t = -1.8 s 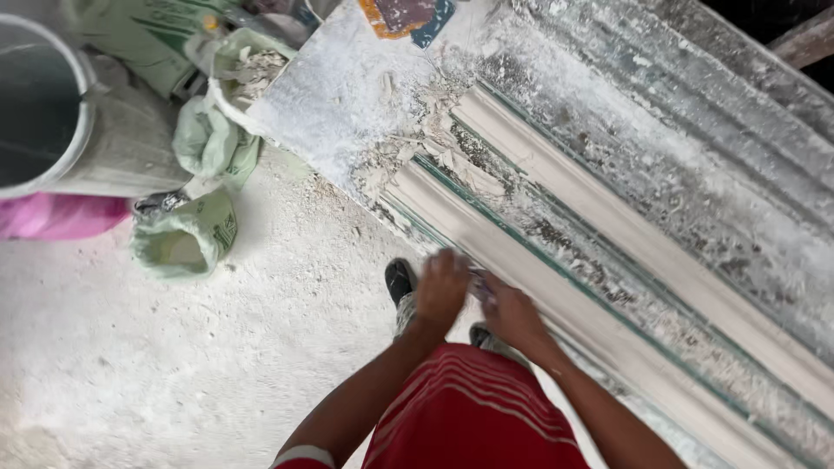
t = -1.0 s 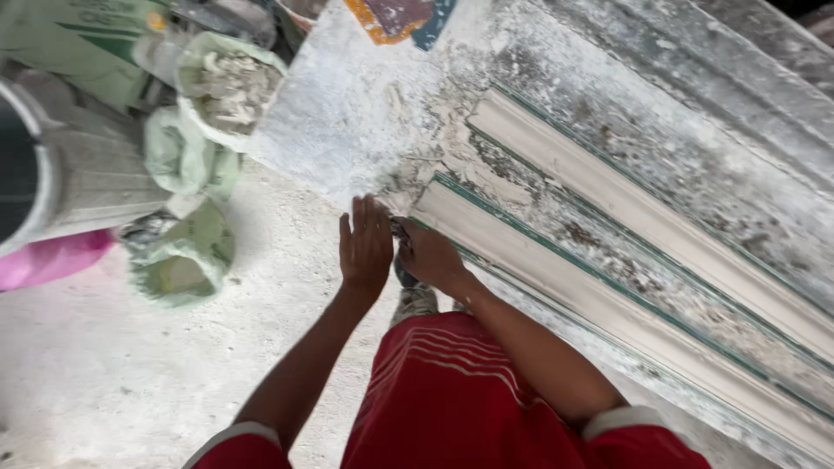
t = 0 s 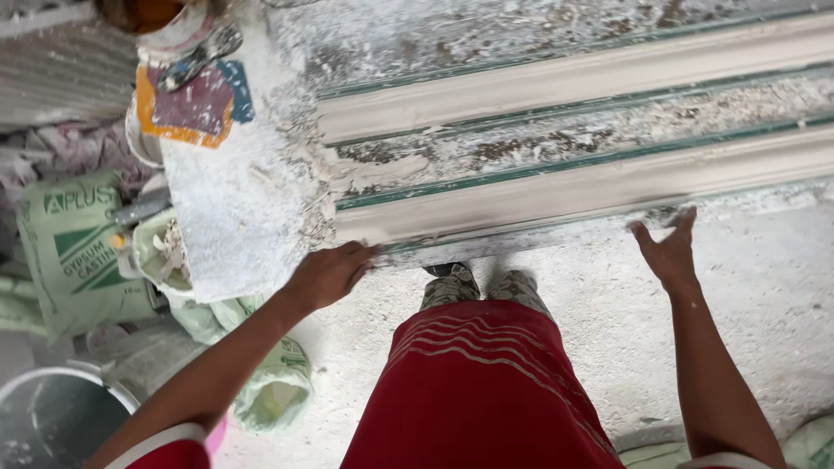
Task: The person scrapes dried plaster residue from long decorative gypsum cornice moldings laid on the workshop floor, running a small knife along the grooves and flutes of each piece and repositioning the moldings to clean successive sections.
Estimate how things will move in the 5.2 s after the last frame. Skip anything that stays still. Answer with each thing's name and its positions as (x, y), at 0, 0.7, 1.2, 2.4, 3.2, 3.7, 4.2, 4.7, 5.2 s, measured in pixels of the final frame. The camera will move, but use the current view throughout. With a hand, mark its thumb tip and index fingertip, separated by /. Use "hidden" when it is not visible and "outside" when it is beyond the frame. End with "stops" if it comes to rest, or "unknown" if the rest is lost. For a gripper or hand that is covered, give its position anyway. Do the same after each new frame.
small metal knife: (390, 249) (392, 241) (451, 225) (620, 202) (616, 191) (643, 195) (642, 198) (673, 193) (767, 170)
left hand: (364, 267)/(374, 249) (395, 248)/(407, 226) (436, 240)/(455, 218) (593, 210)/(609, 192) (581, 202)/(592, 184) (601, 210)/(621, 186) (627, 216)/(640, 188) (639, 206)/(655, 183) (727, 178)/(746, 158)
right hand: (627, 222)/(694, 203) (599, 200)/(672, 187) (599, 202)/(677, 188) (593, 218)/(666, 200) (740, 178)/(823, 165) (760, 174)/outside (760, 177)/outside (746, 187)/(830, 169) (776, 216)/(797, 199)

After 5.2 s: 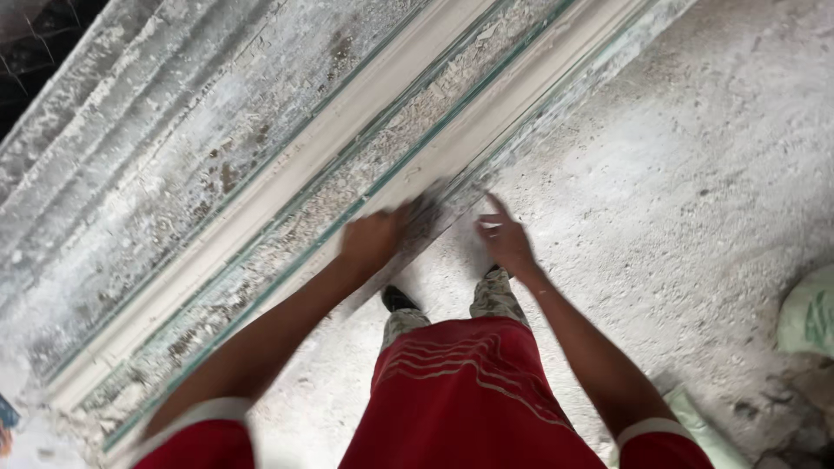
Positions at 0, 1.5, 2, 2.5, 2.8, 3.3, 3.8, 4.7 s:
small metal knife: (427, 201) outside outside outside outside (665, 7) outside outside
left hand: (397, 229)/(406, 202) (625, 1)/(613, 8) (629, 14)/outside (617, 22)/(615, 8) (631, 7)/outside (644, 50)/(647, 14) outside outside
right hand: (474, 221)/(492, 191) (550, 120)/(582, 84) outside outside outside outside outside outside

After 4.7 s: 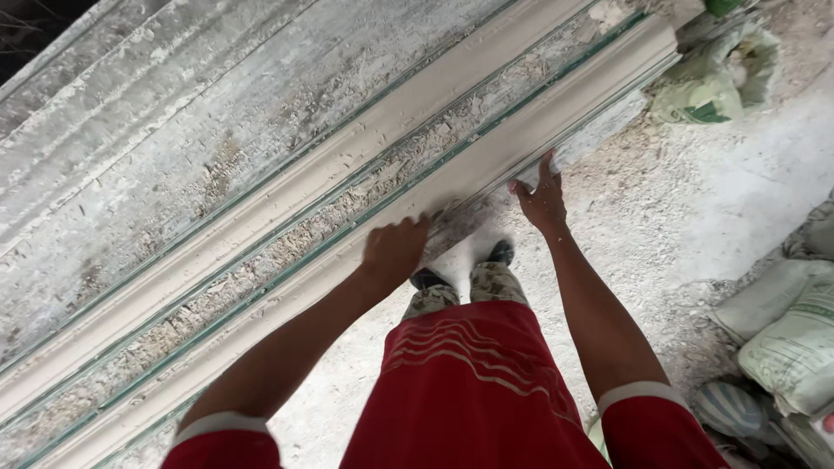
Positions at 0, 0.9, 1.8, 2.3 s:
small metal knife: (438, 214) (438, 217) (450, 207) (458, 202)
left hand: (421, 243)/(426, 217) (425, 239)/(428, 227) (480, 234)/(482, 230) (443, 217)/(444, 202)
right hand: (506, 177)/(555, 139) (496, 186)/(542, 149) (637, 63)/(627, 60) (635, 71)/(625, 67)

